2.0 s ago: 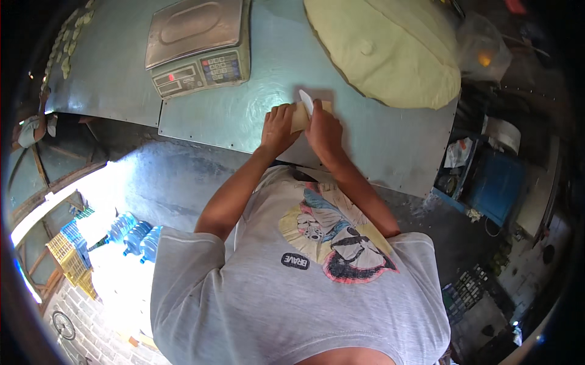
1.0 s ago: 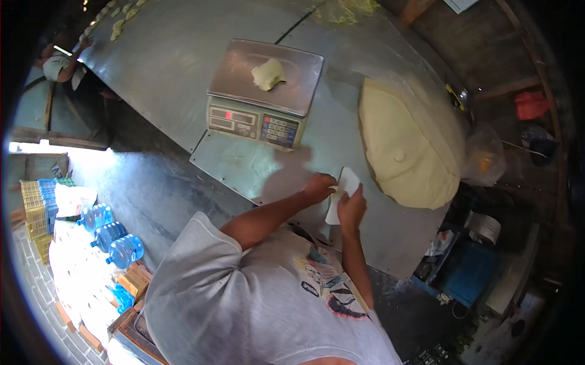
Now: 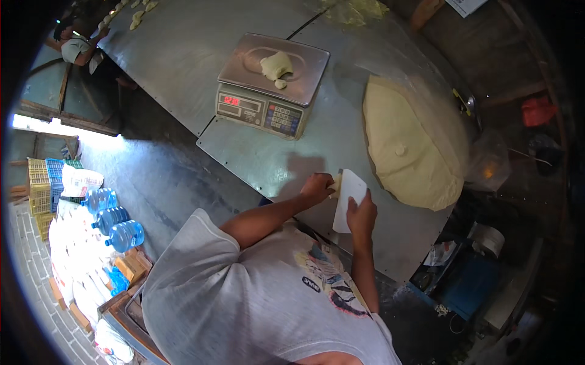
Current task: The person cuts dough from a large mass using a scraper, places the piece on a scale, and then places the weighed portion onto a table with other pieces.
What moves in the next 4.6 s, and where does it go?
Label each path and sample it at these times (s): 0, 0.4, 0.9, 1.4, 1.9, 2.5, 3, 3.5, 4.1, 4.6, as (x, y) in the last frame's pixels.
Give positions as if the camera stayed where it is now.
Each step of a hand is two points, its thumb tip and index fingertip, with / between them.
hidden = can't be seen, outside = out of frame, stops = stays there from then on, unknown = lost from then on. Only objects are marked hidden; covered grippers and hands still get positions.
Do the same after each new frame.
white plastic dough scraper: (349, 199) (330, 187) (353, 217) (331, 192) (323, 188) (358, 220) (367, 186) (373, 211) (392, 233) (437, 202)
pale dough portion: (335, 185) (335, 184) (334, 183) (320, 187) (302, 137) (275, 68) stops
clear plastic sheet: (423, 78) (423, 78) (423, 78) (423, 78) (423, 78) (423, 78) (423, 78) (423, 78) (423, 78) (449, 121)
left hand: (332, 194)/(328, 185) (320, 172)/(313, 164) (320, 147)/(315, 127) (318, 189)/(317, 185) (315, 188)/(314, 177) (296, 64)/(280, 48) unknown
right hand: (351, 200)/(362, 191) (333, 183)/(342, 175) (361, 214)/(371, 207) (333, 189)/(344, 179) (327, 187)/(337, 177) (369, 219)/(376, 213) (375, 183)/(381, 174) (384, 210)/(388, 207) (401, 234)/(402, 230) (441, 196)/(440, 183)

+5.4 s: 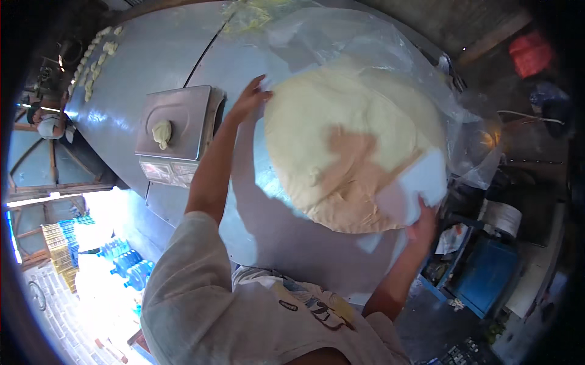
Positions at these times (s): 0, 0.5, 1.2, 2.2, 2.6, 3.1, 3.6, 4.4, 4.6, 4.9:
white plastic dough scraper: (413, 189) (272, 98) (278, 80) (280, 101) (291, 147) (285, 115) (325, 201) (193, 203) (200, 213) (182, 206)
long strip of dough: hidden (288, 136) (287, 132) (273, 135) (271, 154) (267, 138) (236, 213) (231, 214) (236, 208) (234, 209)
left hand: (273, 89)/(269, 77) (277, 115)/(278, 109) (269, 109)/(267, 106) (258, 144)/(251, 126) (247, 199)/(237, 173) (263, 184)/(248, 160) (217, 238)/(203, 213) (202, 223)/(195, 210) stops
right hand: (422, 195)/(428, 184) (283, 110)/(285, 99) (286, 90)/(286, 83) (285, 114)/(286, 105) (301, 159)/(300, 148) (292, 126)/(293, 117) (323, 208)/(338, 195) (198, 218)/(200, 206) (201, 214)/(207, 204) (185, 221)/(190, 211)

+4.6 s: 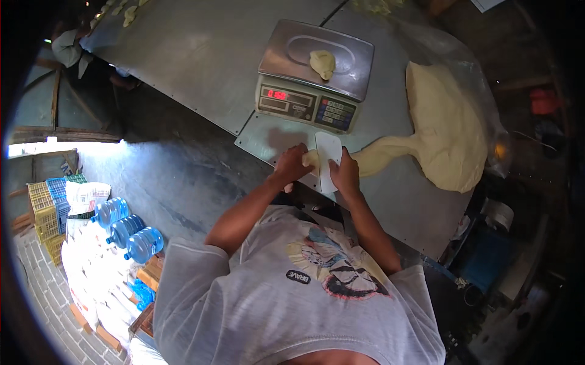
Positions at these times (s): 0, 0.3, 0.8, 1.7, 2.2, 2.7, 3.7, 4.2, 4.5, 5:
white plastic dough scraper: (328, 160) (320, 148) (318, 159) (317, 167) (344, 180) (368, 202) (375, 202) (376, 185) (385, 174) (395, 190)
pale dough portion: (322, 64) (322, 64) (322, 64) (322, 64) (322, 64) (322, 64) (320, 60) (272, 15) hidden hidden
left hand: (312, 166)/(305, 152) (305, 172)/(300, 157) (304, 134)/(294, 123) (302, 166)/(300, 160) (319, 84)/(314, 69) (312, 154)/(315, 140) (352, 77)/(344, 46) (279, 6)/(266, 5) unknown
right hand: (332, 160)/(340, 150) (323, 164)/(331, 154) (321, 158)/(328, 146) (318, 172)/(330, 163) (348, 181)/(358, 170) (372, 204)/(382, 197) (381, 204)/(391, 197) (386, 189)/(397, 178) (394, 177)/(404, 166) (403, 192)/(413, 181)

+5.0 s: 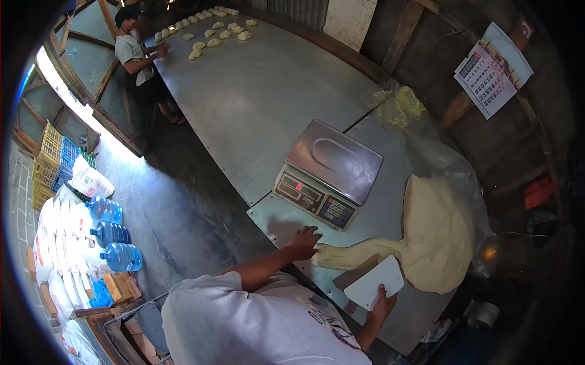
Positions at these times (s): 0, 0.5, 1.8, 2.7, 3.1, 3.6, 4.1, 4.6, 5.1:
white plastic dough scraper: (374, 283) (364, 255) (341, 259) (381, 293) (342, 263) (351, 277) (357, 285) (345, 266) (349, 270)
pale dough portion: hidden (335, 254) (325, 161) stops
long strip of dough: (356, 254) (387, 243) (373, 250) stops
left hand: (317, 244)/(323, 230) (326, 264)/(330, 243) (327, 257)/(327, 254) (354, 198)/(355, 182) (327, 259)/(325, 254) (346, 205)/(336, 195) (329, 260)/(326, 254) (323, 260)/(320, 258) (325, 249)/(325, 245)
right hand: (381, 285)/(392, 277) (366, 260)/(375, 250) (342, 263)/(355, 254) (387, 293)/(394, 288) (343, 267)/(353, 260) (354, 278)/(363, 270) (363, 286)/(371, 279) (345, 268)/(356, 260) (352, 267)/(361, 257)

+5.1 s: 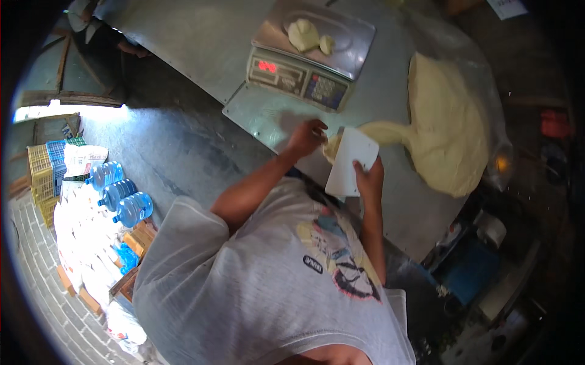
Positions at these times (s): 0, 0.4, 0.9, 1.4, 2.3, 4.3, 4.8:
white plastic dough scraper: (351, 162) (316, 143) (368, 166) (319, 148) (357, 164) (393, 181) (377, 155)
long strip of dough: (378, 133) (378, 133) (378, 133) (378, 133) (378, 133) (378, 133) (398, 139)
left hand: (321, 138)/(322, 134) (306, 144)/(304, 139) (332, 70)/(328, 44) (310, 143)/(308, 138) (324, 157)/(321, 149) (325, 118)/(319, 89) (332, 159)/(334, 139)
right hand: (354, 159)/(364, 147) (319, 148)/(330, 141) (375, 166)/(385, 158) (324, 150)/(336, 141) (361, 166)/(371, 157) (404, 185)/(411, 180) (378, 162)/(389, 150)

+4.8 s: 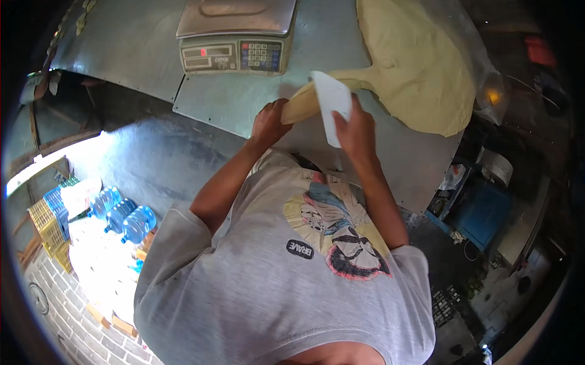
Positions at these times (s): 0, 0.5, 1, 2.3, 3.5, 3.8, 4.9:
white plastic dough scraper: (333, 106) (281, 93) (355, 129) (322, 122) (351, 128) (371, 117) (343, 118)
pale dough portion: (294, 109) (280, 111) (239, 7) stops
long strip of dough: (343, 81) (326, 84) stops
left hand: (291, 124)/(287, 102) (284, 124)/(272, 104) (297, 70)/(294, 52) (278, 108)/(274, 99) (286, 112)/(286, 104) (310, 90)/(310, 81) (308, 95)/(304, 86)
right hand: (335, 113)/(345, 97) (293, 107)/(292, 95) (358, 130)/(370, 119) (323, 123)/(334, 109) (355, 129)/(364, 116) (377, 116)/(386, 103) (349, 118)/(357, 106)

